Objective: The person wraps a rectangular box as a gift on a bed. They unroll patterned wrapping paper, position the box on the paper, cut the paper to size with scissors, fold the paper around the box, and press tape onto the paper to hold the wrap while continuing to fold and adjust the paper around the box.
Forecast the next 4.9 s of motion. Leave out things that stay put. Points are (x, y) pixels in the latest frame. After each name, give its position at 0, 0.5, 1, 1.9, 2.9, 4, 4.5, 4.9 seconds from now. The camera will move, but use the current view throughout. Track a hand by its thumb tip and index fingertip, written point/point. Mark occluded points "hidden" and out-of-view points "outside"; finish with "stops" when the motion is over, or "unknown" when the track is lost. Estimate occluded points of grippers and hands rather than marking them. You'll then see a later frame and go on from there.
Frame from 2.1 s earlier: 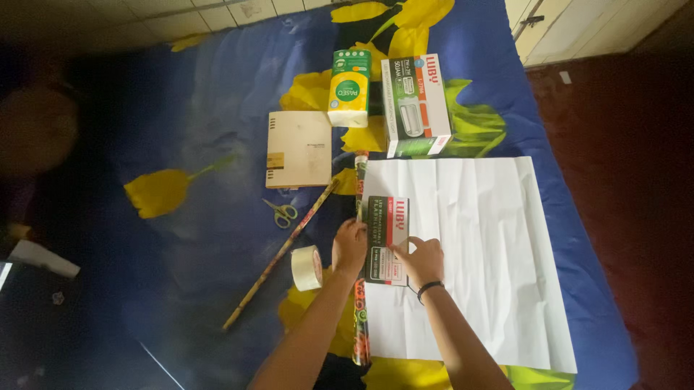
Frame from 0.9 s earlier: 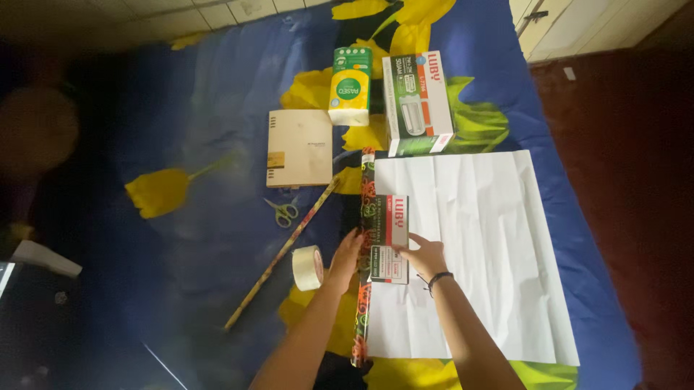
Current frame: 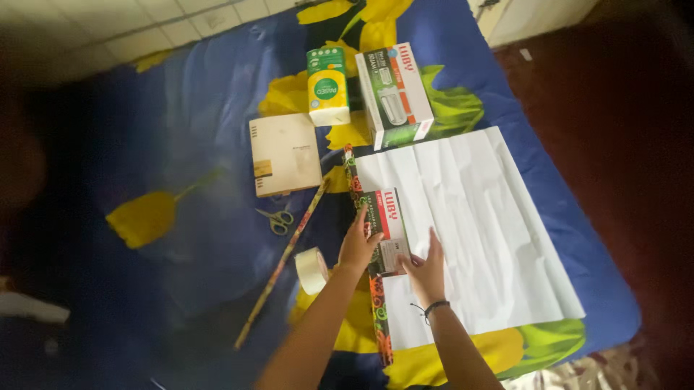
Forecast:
small LUBY flashlight box: (384, 232) (389, 220) (386, 222) (391, 217) (387, 227) stops
left hand: (381, 234)/(361, 204) (355, 214)/(371, 205) (331, 234)/(340, 234) (371, 223)/(377, 219) (362, 228)/(364, 219) (378, 253)/(372, 209) (370, 265)/(369, 211) (371, 264)/(369, 207)
right hand: (402, 253)/(436, 226) (367, 258)/(391, 234) (381, 251)/(384, 239) (368, 245)/(377, 242) (377, 276)/(382, 273) (388, 272)/(412, 232) (378, 276)/(407, 228) (436, 249)/(442, 239)

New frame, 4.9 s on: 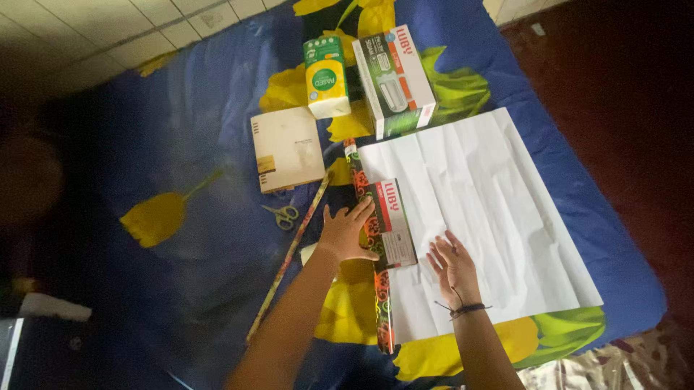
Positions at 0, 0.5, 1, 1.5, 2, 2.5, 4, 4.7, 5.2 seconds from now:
left hand: (374, 261)/(370, 203) (384, 252)/(368, 203) (366, 231)/(372, 204) (379, 241)/(367, 201) (378, 245)/(357, 206) (380, 247)/(363, 212) (381, 247)/(363, 206) (368, 235)/(364, 204) (370, 236)/(363, 215)
right hand: (440, 244)/(446, 233) (406, 226)/(407, 220) (427, 219)/(428, 206) (417, 220)/(414, 218) (398, 222)/(396, 216) (381, 227)/(381, 223) (379, 217)/(383, 222) (377, 214)/(381, 218) (373, 213)/(379, 214)

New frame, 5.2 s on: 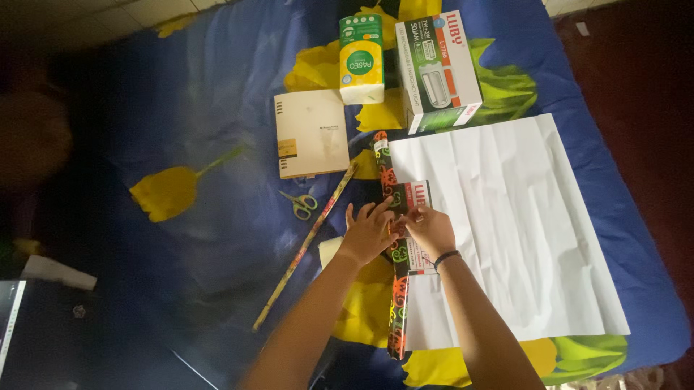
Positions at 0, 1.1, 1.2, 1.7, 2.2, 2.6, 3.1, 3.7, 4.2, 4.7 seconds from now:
patterned wrapping paper sheet with white back: (493, 233) (493, 237) (491, 236) (493, 231) (490, 235) (492, 236) (489, 236) (495, 238) (496, 242) (481, 256)
left hand: (395, 238)/(390, 216) (394, 237)/(390, 222) (394, 236)/(390, 223) (393, 236)/(389, 225) (396, 222)/(392, 216) (395, 223)/(396, 214) (390, 220)/(394, 214) (387, 249)/(390, 228) (406, 252)/(396, 236) (412, 274)/(373, 241)
right hand: (403, 216)/(408, 217) (401, 218)/(416, 207) (406, 216)/(422, 211) (409, 216)/(433, 225) (409, 219)/(433, 224) (416, 233)/(405, 217) (422, 253)/(393, 230) (423, 264)/(412, 239) (432, 253)/(441, 242) (422, 263)/(424, 241)

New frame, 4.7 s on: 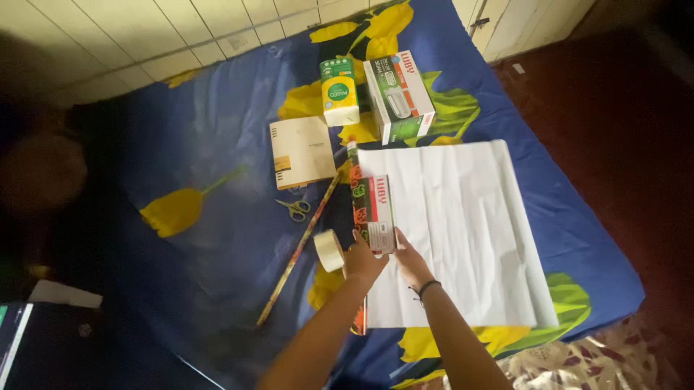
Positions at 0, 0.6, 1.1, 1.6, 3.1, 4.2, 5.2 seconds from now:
small LUBY flashlight box: (375, 216) (369, 217) (364, 228) (367, 222) (386, 213) (435, 189) (464, 189)
patterned wrapping paper sheet with white back: (445, 236) (435, 235) (437, 240) (433, 236) (426, 262) (444, 250) (412, 206)
left hand: (387, 257)/(351, 233) (375, 240)/(342, 218) (386, 238)/(348, 202) (387, 236)/(359, 202) (395, 235)/(371, 190) (411, 211)/(405, 166) (363, 227)/(369, 220)
right hand: (396, 249)/(396, 230) (417, 243)/(424, 231) (419, 233)/(418, 215) (448, 216)/(451, 196) (507, 247)/(534, 225) (454, 216)/(432, 167) (459, 206)/(471, 156)

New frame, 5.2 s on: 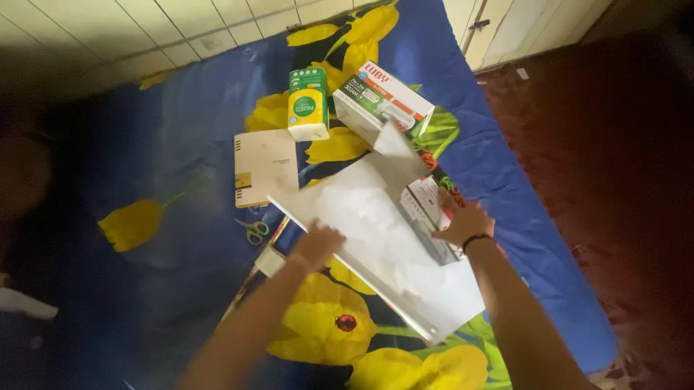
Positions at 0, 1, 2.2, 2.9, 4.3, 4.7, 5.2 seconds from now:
small LUBY flashlight box: (436, 220) (425, 259) (422, 255) hidden hidden hidden hidden
patterned wrapping paper sheet with white back: (382, 233) (358, 253) (358, 241) (423, 251) (384, 255) (370, 259) (381, 258)
left hand: (331, 251)/(338, 244) (410, 266)/(406, 247) (303, 221)/(295, 221) (427, 270)/(430, 253) (400, 255)/(401, 230) (395, 247)/(386, 222) (400, 245)/(397, 219)
right hand: (430, 237)/(446, 185) (443, 271)/(451, 257) (398, 259)/(422, 224) (416, 248)/(436, 226) (506, 178)/(497, 182) (439, 185)/(443, 187) (455, 168)/(455, 167)

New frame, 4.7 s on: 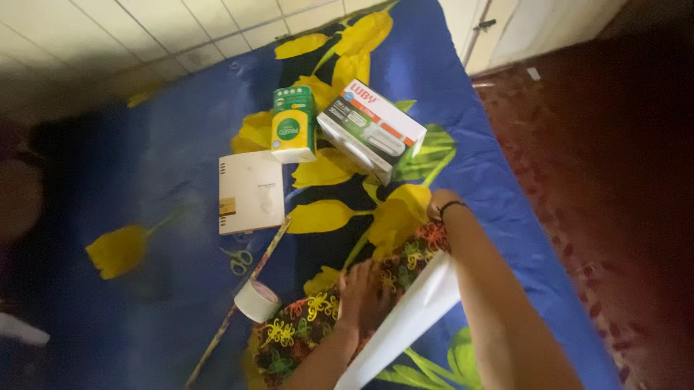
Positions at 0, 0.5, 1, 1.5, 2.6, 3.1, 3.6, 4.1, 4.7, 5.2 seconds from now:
patterned wrapping paper sheet with white back: (358, 303) (368, 303) (374, 308) (372, 284) (368, 288) (365, 302) (372, 303) (366, 302) (348, 307) (350, 311)
left hand: (384, 289)/(375, 261) (389, 289)/(385, 259) (385, 358)/(381, 324) (353, 302)/(360, 284) (366, 302)/(376, 298) (361, 314)/(367, 297) (361, 317)/(372, 294) (358, 310)/(363, 290) (350, 300)/(300, 271) (344, 300)/(297, 266)
right hand: (436, 212)/(441, 214) (451, 198)/(451, 195) (440, 317)/(420, 305) (365, 308)/(386, 288) (401, 292)/(389, 284) (393, 306)/(402, 301) (401, 311)/(407, 312) (397, 307)/(404, 306) (355, 274)/(379, 263) (383, 288)/(397, 273)

